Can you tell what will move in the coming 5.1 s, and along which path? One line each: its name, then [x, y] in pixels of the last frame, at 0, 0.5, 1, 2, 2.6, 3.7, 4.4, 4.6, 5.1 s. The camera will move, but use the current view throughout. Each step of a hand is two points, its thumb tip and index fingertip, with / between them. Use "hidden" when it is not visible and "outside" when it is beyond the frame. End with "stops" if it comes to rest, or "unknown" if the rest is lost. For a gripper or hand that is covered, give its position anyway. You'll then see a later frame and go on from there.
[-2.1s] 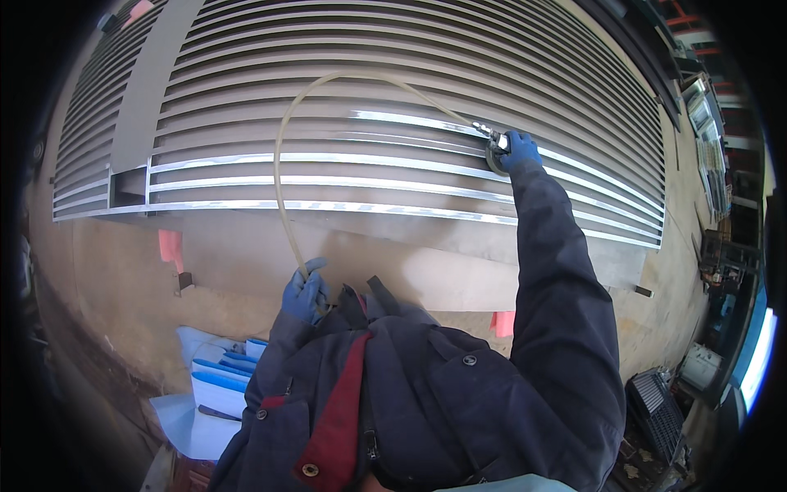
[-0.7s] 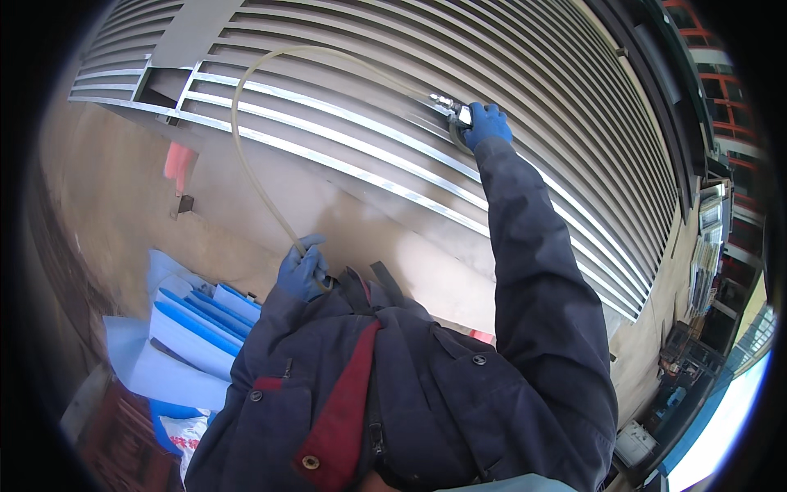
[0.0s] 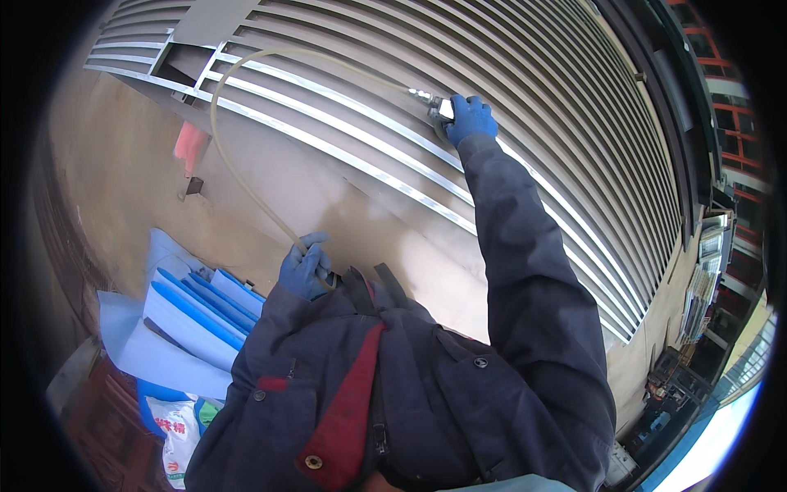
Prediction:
pneumatic disc sander: [445, 113] [465, 113] [465, 118] [554, 205] [488, 163] [459, 145] [527, 187] [486, 157] [444, 128]
translucent yellowish air hose: [216, 95] [247, 82] [254, 70] [427, 90] [330, 42] [286, 42] [371, 70] [293, 62] [225, 87]
left hand: [315, 245]/[324, 236] [317, 243]/[327, 234] [325, 239]/[335, 231] [358, 248]/[367, 240] [343, 236]/[351, 228] [335, 236]/[344, 229] [357, 241]/[365, 233] [343, 238]/[351, 230] [325, 240]/[334, 231]
right hand: [450, 120]/[455, 102] [465, 125]/[472, 106] [467, 133]/[476, 115] [551, 216]/[561, 202] [485, 175]/[501, 163] [462, 157]/[476, 142] [521, 191]/[537, 183] [485, 169]/[498, 155] [442, 140]/[458, 124]

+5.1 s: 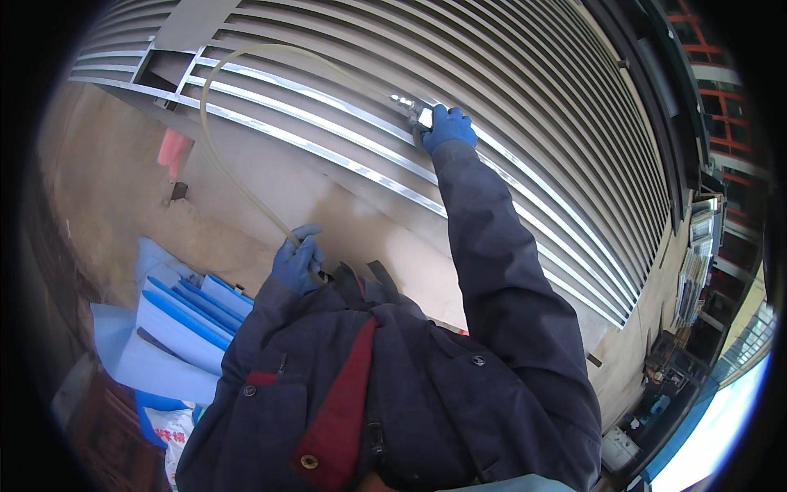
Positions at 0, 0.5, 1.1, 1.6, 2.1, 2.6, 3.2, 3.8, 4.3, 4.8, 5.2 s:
pneumatic disc sander: [424, 121] [420, 118] [463, 140] [478, 156] [482, 159] [449, 137] [482, 163] [459, 136] [484, 151] [450, 139] [518, 178]
translucent yellowish air hose: [204, 91] [206, 84] [266, 64] [303, 50] [310, 51] [258, 51] [319, 45] [271, 52] [312, 50] [281, 37] [374, 68]
left hand: [308, 238]/[318, 228] [314, 237]/[324, 229] [327, 236]/[336, 228] [333, 235]/[341, 226] [331, 235]/[340, 225] [316, 232]/[325, 223] [337, 234]/[346, 226] [321, 233]/[330, 224] [325, 234]/[333, 224] [322, 231]/[331, 222] [339, 238]/[347, 229]
right hand: [422, 133]/[437, 116] [416, 128]/[436, 114] [456, 146]/[475, 139] [477, 165]/[490, 155] [478, 167]/[495, 159] [448, 150]/[459, 134] [482, 174]/[495, 160] [454, 143]/[468, 134] [481, 157]/[496, 152] [448, 148]/[465, 138] [513, 177]/[529, 177]

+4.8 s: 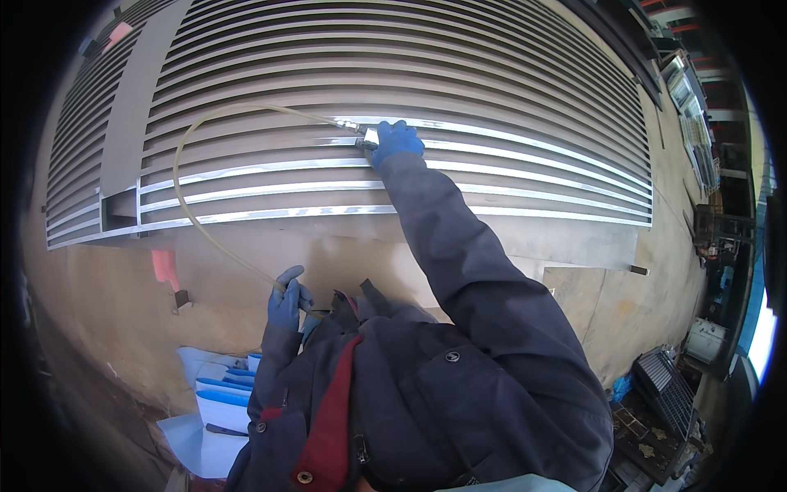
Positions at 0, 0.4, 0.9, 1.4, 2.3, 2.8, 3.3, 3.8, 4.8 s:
pneumatic disc sander: [370, 140] [456, 139] [450, 136] [425, 138] [455, 128] [456, 119] [451, 117] [441, 114] [403, 109]
translucent yellowish air hose: [180, 148] [263, 125] [260, 130] [230, 122] [257, 131] [258, 139] [250, 146] [239, 143] [206, 151]
left hand: [293, 279]/[300, 268] [311, 279]/[316, 267] stops
right hand: [372, 150]/[384, 132] [449, 140]/[466, 132] [445, 136]/[462, 132] [424, 145]/[439, 133] [454, 135]/[465, 120] [452, 124]/[461, 112] [447, 123]/[456, 106] [438, 121]/[448, 102] [404, 119]/[412, 100]

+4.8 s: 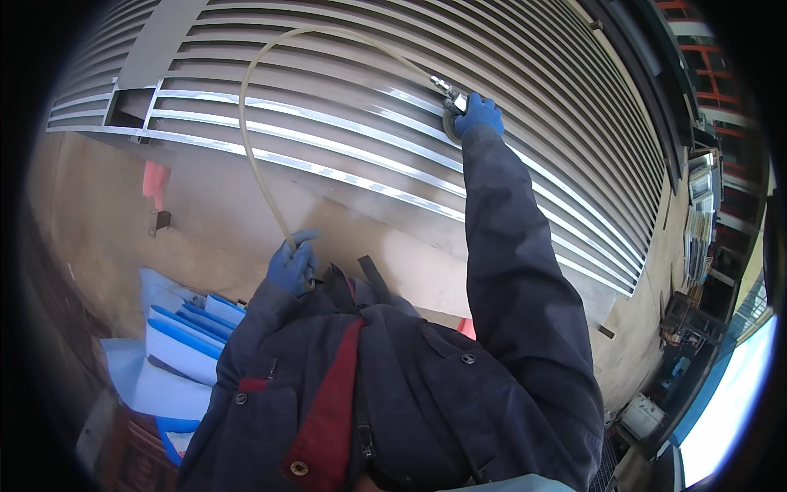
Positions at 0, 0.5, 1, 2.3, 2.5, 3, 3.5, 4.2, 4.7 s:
pneumatic disc sander: [457, 107] [492, 123] [408, 86] [403, 99] [459, 122] [553, 178] [512, 148] [398, 95] [391, 89]
translucent yellowish air hose: [248, 73] [293, 86] [194, 101] [215, 60] [275, 53] [425, 110] [345, 61] [186, 88] [177, 84]
left hand: [307, 243]/[314, 234] [299, 251]/[306, 240] [279, 252]/[287, 240] [252, 251]/[261, 241] [276, 256]/[284, 246] [319, 267]/[323, 254] [293, 253]/[298, 240] [215, 268]/[221, 253] [180, 255]/[188, 241]
right hand: [455, 117]/[469, 102] [483, 126]/[502, 119] [408, 95]/[421, 76] [407, 114]/[417, 97] [456, 136]/[472, 120] [554, 182]/[565, 175] [507, 152]/[522, 142] [397, 105]/[416, 88] [386, 100]/[409, 84]

